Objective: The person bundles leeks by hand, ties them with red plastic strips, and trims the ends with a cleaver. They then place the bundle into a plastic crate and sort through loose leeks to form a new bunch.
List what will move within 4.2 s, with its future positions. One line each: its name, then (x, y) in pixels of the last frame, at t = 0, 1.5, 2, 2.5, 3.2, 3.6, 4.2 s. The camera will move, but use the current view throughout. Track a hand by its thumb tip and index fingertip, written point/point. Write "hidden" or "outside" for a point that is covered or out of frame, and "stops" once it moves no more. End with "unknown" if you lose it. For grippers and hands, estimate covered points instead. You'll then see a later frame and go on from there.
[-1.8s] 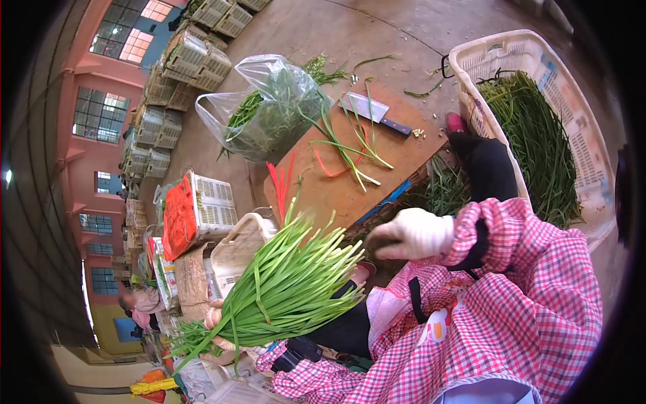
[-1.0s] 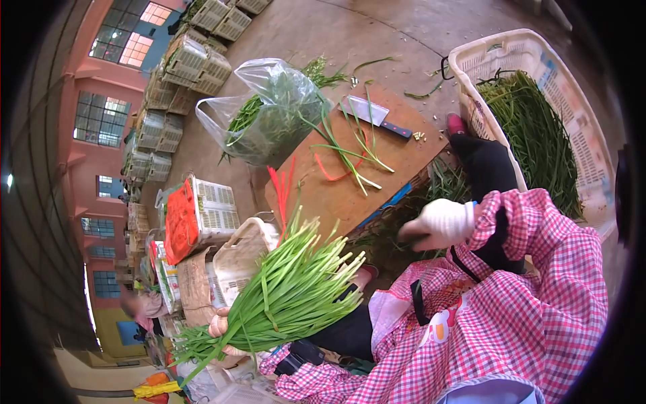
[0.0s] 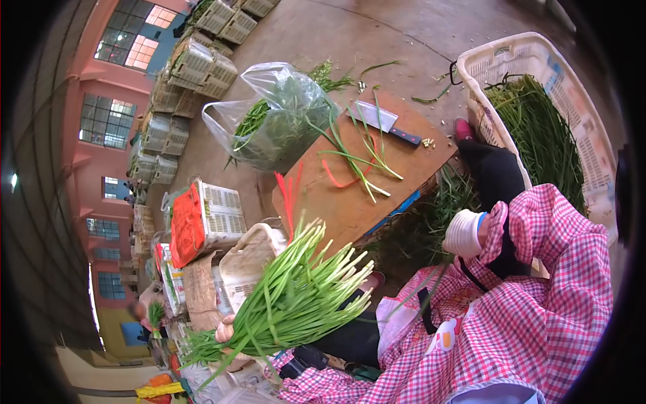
large bunch of green leeks: (285, 301) (302, 300) (309, 304) (336, 283) (299, 315) (297, 306) (298, 292)
few loose leek stalks: hidden (403, 249) (340, 278) (338, 267) (327, 257) (404, 251) (274, 132)
left hand: (229, 322)/(224, 322) (261, 294)/(265, 298) (311, 320)/(326, 310) (338, 294)/(350, 274) (294, 325)/(309, 312) (292, 314)/(307, 303) (295, 294)/(306, 295)
right hand: (460, 258)/(456, 247) (418, 242)/(426, 252) (327, 267)/(344, 288) (319, 259)/(341, 288) (312, 187)/(314, 229) (411, 275)/(411, 250) (277, 128)/(276, 130)

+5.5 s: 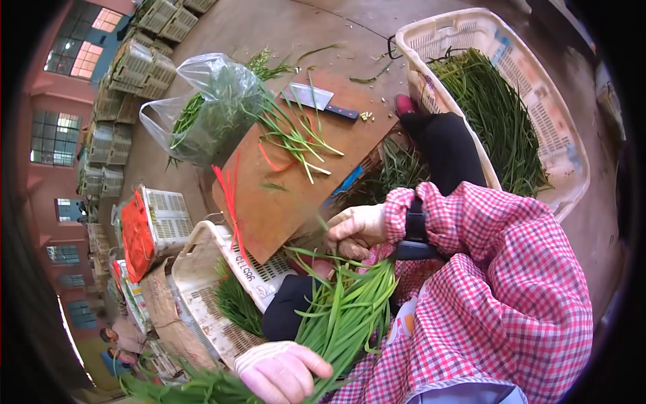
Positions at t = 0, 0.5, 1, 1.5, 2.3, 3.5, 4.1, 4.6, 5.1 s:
large bunch of green leeks: (328, 338) hidden hidden hidden (262, 305) (225, 318) (233, 310) (236, 317) (236, 318)
right hand: (333, 233)/(332, 242) (406, 204)/(394, 184) (387, 269)/(376, 263) (361, 254)/(323, 242) (375, 277)/(383, 278) (302, 278)/(286, 259) (329, 272)/(329, 284) (325, 253)/(319, 243) (305, 294)/(283, 280)

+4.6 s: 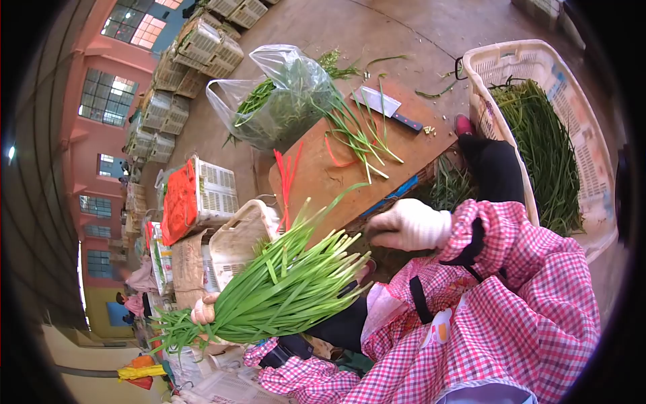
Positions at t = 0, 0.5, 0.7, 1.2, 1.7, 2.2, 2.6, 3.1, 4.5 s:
large bunch of green leeks: (271, 293) (273, 292) (276, 291) (271, 303) (277, 315) (280, 313) (278, 311) (281, 305) (290, 298)
left hand: (207, 301)/(197, 306) (208, 291)/(198, 303) (216, 298)/(214, 309) (198, 311)/(194, 314) (189, 326)/(183, 329) (192, 328)/(189, 331) (191, 318)/(188, 323) (195, 314)/(194, 319) (212, 304)/(207, 304)
right hand: (378, 244)/(373, 235) (350, 279)/(333, 262) (369, 288)/(357, 279) (425, 244)/(402, 224) (397, 220)/(399, 210) (383, 263)/(372, 251) (397, 262)/(393, 256) (376, 237)/(364, 222) (461, 213)/(458, 215)

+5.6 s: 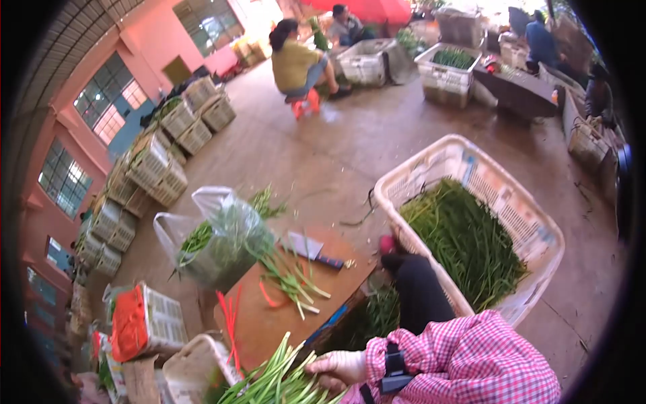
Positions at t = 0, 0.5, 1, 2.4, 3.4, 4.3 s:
large bunch of green leeks: hidden hidden (279, 380) outside outside outside

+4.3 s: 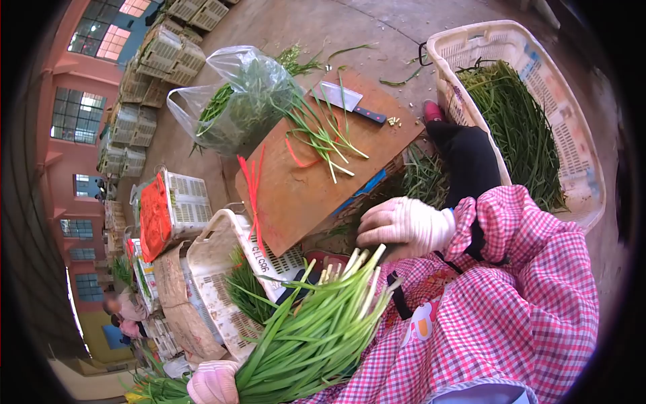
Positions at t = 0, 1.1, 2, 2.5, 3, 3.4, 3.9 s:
large bunch of green leeks: (308, 338) (338, 337) (373, 341) (375, 338) (287, 322) (241, 304) (243, 236)
left hand: outside outside outside outside (160, 350)/(174, 358) (161, 314)/(173, 308) (281, 233)/(260, 215)
right hand: (389, 262)/(365, 242) (388, 281)/(370, 270) (361, 292)/(365, 279) (375, 229)/(353, 203) (380, 285)/(372, 291) (439, 231)/(423, 211) (321, 294)/(296, 218)

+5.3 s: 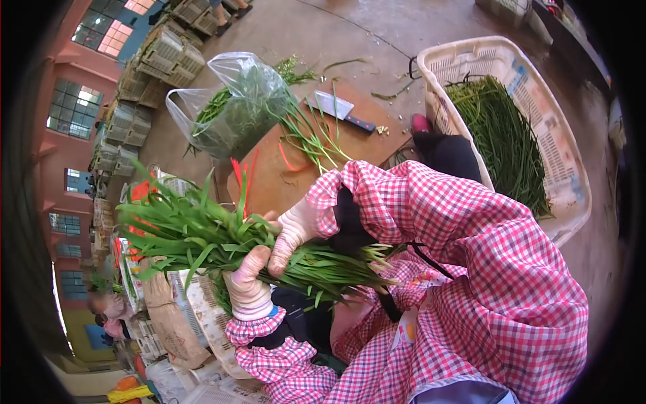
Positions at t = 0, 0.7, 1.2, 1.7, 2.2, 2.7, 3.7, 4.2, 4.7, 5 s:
large bunch of green leeks: (247, 247) (256, 280) (254, 290) (254, 292) (249, 291) (257, 283) (246, 290) (246, 285) (246, 288) (250, 282)
left hand: (260, 252)/(248, 217) (189, 307)/(201, 294) (196, 313)/(206, 297) (193, 320)/(203, 304) (195, 321)/(201, 306) (192, 308)/(201, 294) (189, 315)/(196, 303) (185, 318)/(193, 309) (185, 316)/(194, 305) (185, 313)/(194, 301)
right hand: (278, 269)/(270, 268) (363, 236)/(357, 237) (326, 260)/(327, 260) (331, 269)/(334, 271) (319, 255)/(320, 260) (344, 247)/(332, 254) (313, 271)/(314, 269) (397, 246)/(388, 236) (320, 274)/(319, 274) (354, 262)/(353, 265)

